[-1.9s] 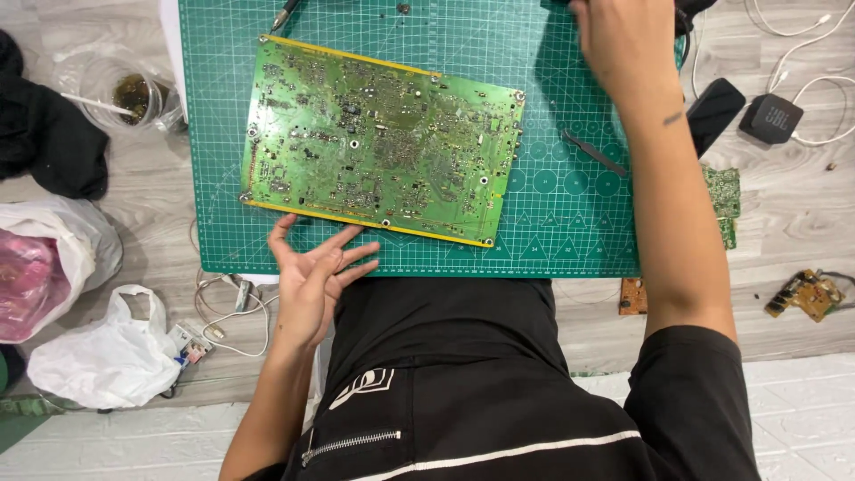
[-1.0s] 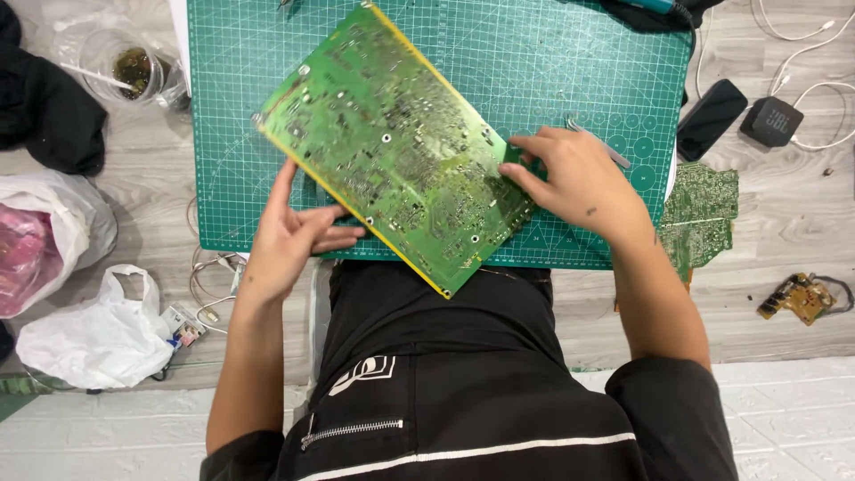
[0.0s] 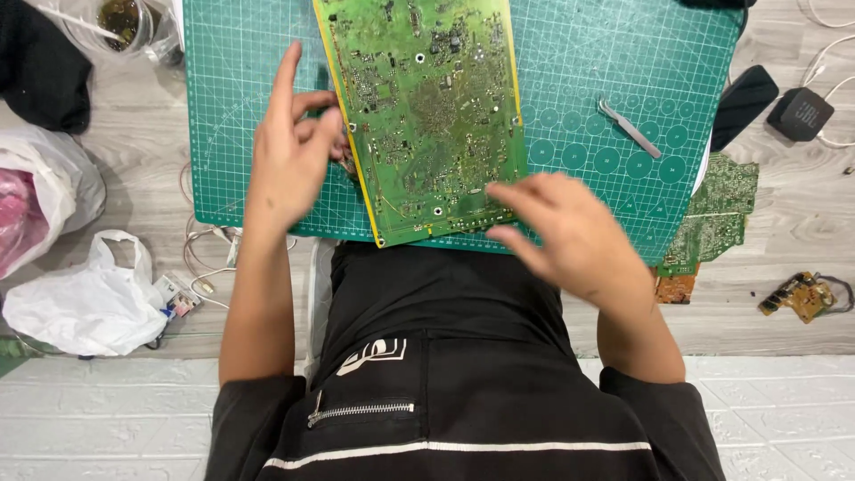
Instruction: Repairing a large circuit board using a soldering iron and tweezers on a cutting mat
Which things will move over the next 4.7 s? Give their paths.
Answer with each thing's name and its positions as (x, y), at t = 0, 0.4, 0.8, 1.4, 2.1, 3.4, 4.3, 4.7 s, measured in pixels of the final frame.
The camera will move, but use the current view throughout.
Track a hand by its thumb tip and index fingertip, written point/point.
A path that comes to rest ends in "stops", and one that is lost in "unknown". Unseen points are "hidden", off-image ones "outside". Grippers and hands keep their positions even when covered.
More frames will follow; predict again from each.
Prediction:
large green circuit board with yellow edges: (425, 96) (430, 103) (429, 112) (431, 125) stops
left hand: (332, 119)/(293, 46) (412, 243)/(424, 212) (419, 237)/(419, 232) (419, 241)/(414, 232) (422, 241)/(412, 232) (414, 227)/(434, 199) (401, 232)/(444, 190) (403, 229)/(446, 192)
right hand: (491, 232)/(490, 187) (468, 253)/(462, 242) (466, 245)/(451, 238) (487, 215)/(464, 221) (474, 226)/(476, 221) (476, 229)/(479, 227) (476, 219)/(477, 217) (476, 218)/(478, 219)

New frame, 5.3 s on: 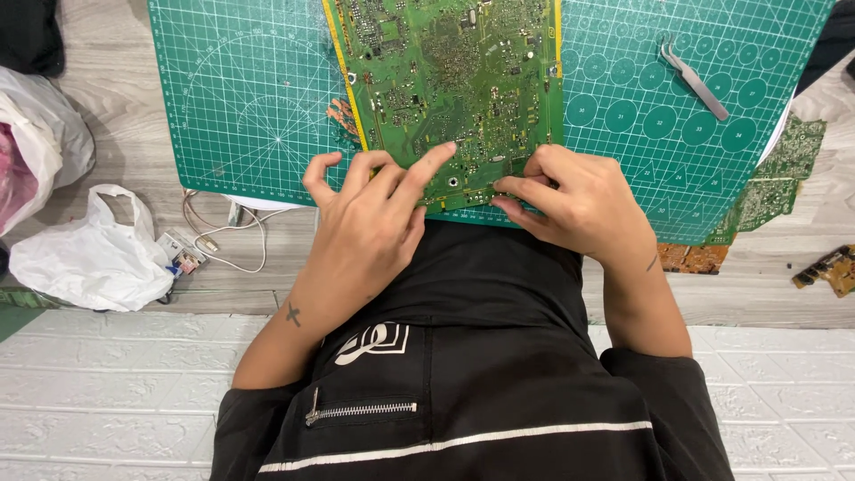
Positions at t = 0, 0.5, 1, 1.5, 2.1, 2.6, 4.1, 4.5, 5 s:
curved metal tweezers: (696, 81) (696, 81) (696, 81) (696, 81) (696, 81) (696, 81) (555, 173) (469, 191) (458, 194)
left hand: (414, 204)/(449, 141) (420, 201)/(466, 141) (494, 212)/(516, 186) (449, 222)/(456, 205) (417, 207)/(419, 197) (425, 210)/(424, 197) (420, 208)/(421, 195) stops
right hand: (500, 194)/(502, 184) (507, 190)/(511, 180) (524, 175)/(515, 176) (538, 167)/(533, 175) (583, 163)/(564, 171) (593, 158)/(574, 159) (550, 168)/(548, 164) (468, 197)/(457, 186) (459, 203)/(451, 191)

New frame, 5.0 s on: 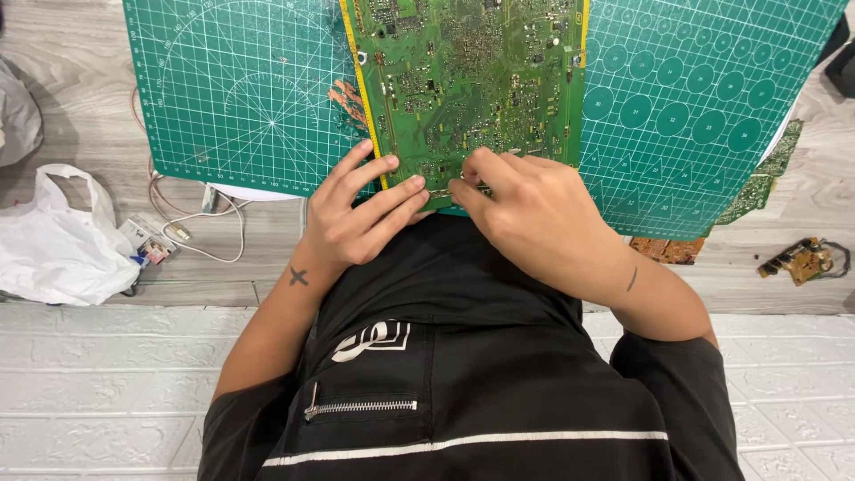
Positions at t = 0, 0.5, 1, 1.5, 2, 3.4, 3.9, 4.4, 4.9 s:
right hand: (472, 197)/(463, 184) (466, 190)/(477, 197) (466, 187)/(467, 197) (466, 168)/(476, 188) (463, 177)/(464, 190) (461, 192)/(462, 192) (467, 179)/(465, 186) (455, 177)/(459, 192) (451, 188)/(465, 196)

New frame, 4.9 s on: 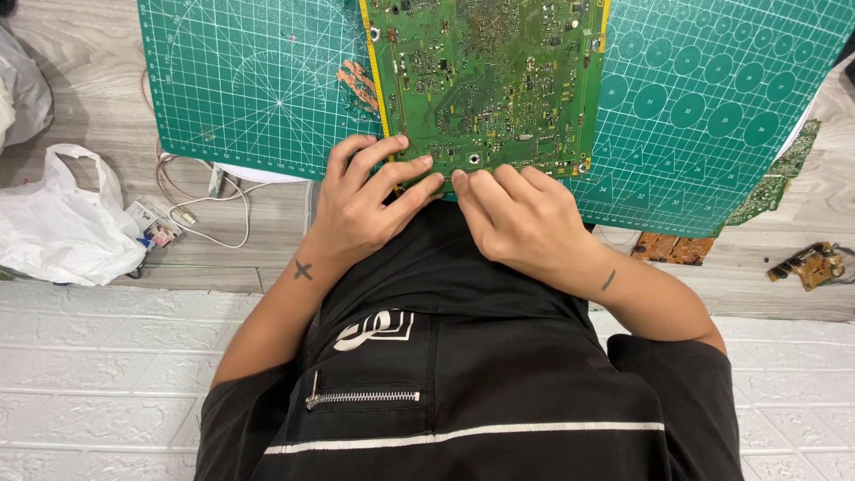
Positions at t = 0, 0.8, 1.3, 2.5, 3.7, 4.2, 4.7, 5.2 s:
curved metal tweezers: (489, 182) (491, 183) (487, 183) (499, 182) (513, 173) stops
green gridded cutting mat: (480, 49) (480, 49) (480, 49) (480, 49) (480, 49) (480, 49) (480, 49) outside
right hand: (459, 176)/(473, 186) (481, 185)/(468, 173) (480, 177)/(463, 176) (474, 182)/(471, 173) (484, 164)/(483, 159) (485, 160)/(485, 159) (486, 168)/(486, 150) (486, 172)/(480, 152)

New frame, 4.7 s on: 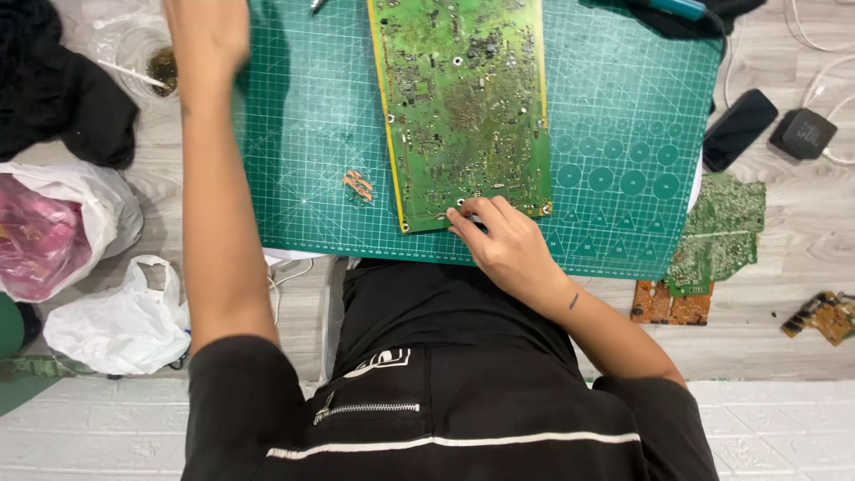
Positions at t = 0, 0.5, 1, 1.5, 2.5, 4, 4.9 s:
curved metal tweezers: (474, 220) (471, 222) (468, 215) (484, 186) (486, 184) hidden (494, 187)
green gridded cutting mat: (465, 118) (459, 120) (459, 111) (476, 105) (450, 145) stops
right hand: (456, 224)/(452, 210) (456, 227)/(448, 212) (455, 212)/(447, 201) (463, 185)/(461, 179) (465, 187)/(460, 180) (481, 179)/(463, 169) (486, 176)/(492, 176)

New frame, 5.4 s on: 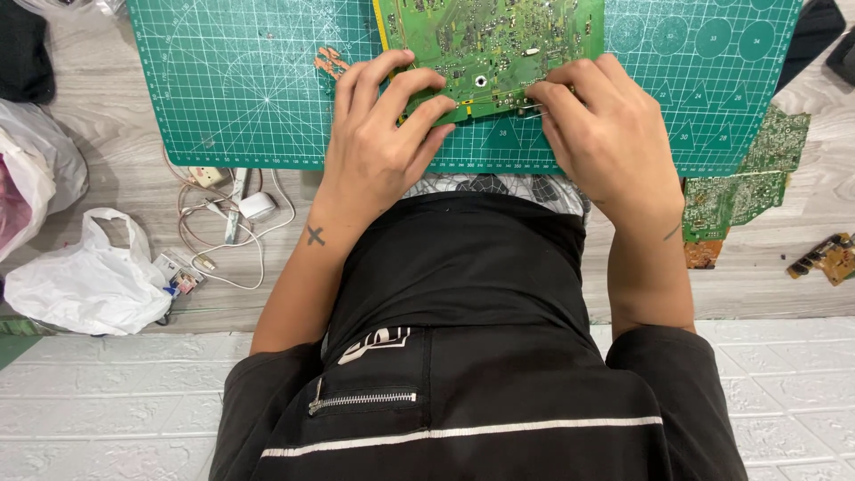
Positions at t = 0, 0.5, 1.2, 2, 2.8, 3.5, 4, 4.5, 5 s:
curved metal tweezers: (534, 111) (536, 77) (540, 76) stops
left hand: (451, 118)/(447, 105) (451, 115)/(450, 103) (451, 118)/(455, 81) (452, 124)/(484, 100) (450, 123)/(491, 106) (447, 119)/(474, 101) (450, 116)/(479, 81) (446, 116)/(484, 81) (445, 117)/(464, 82)
right hand: (542, 93)/(535, 87) (553, 73)/(540, 63) stops

